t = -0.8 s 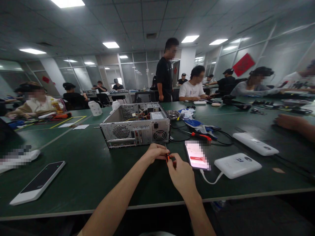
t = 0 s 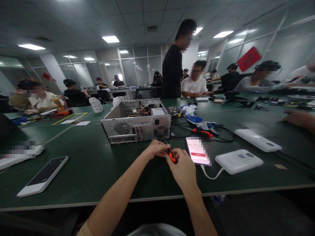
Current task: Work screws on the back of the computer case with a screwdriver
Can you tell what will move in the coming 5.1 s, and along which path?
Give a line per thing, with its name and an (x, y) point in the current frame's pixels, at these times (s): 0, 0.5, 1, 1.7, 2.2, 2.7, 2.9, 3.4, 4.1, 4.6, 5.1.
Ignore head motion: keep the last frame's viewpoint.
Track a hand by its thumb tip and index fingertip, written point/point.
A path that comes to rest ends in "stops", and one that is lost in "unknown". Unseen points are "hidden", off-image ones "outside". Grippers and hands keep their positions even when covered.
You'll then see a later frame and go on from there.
left hand: (174, 146)/(170, 149) (172, 143)/(170, 147) (173, 147)/(169, 148) (169, 148)/(169, 148) (169, 147)/(169, 148) (171, 147)/(168, 146) (171, 146)/(168, 145) (166, 145)/(167, 145) (159, 137)/(161, 139) (174, 146)/(170, 146) (172, 147)/(170, 147)

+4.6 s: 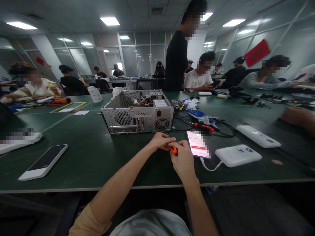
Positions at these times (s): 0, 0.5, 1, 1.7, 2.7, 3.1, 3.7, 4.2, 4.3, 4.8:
left hand: (175, 139)/(171, 139) (173, 140)/(171, 139) (159, 132)/(159, 132) (170, 139)/(171, 141) (172, 139)/(170, 142) (170, 138)/(170, 141) (170, 139)/(170, 141) (171, 139)/(170, 141) (171, 139)/(169, 141) (168, 138)/(169, 140)
right hand: (174, 152)/(168, 145) (173, 145)/(172, 143) (173, 145)/(173, 146) (169, 149)/(170, 147) (165, 148)/(169, 145) (168, 148)/(170, 145) (169, 146)/(168, 144) (167, 150)/(170, 145) (167, 149)/(170, 146) (169, 148)/(172, 144)

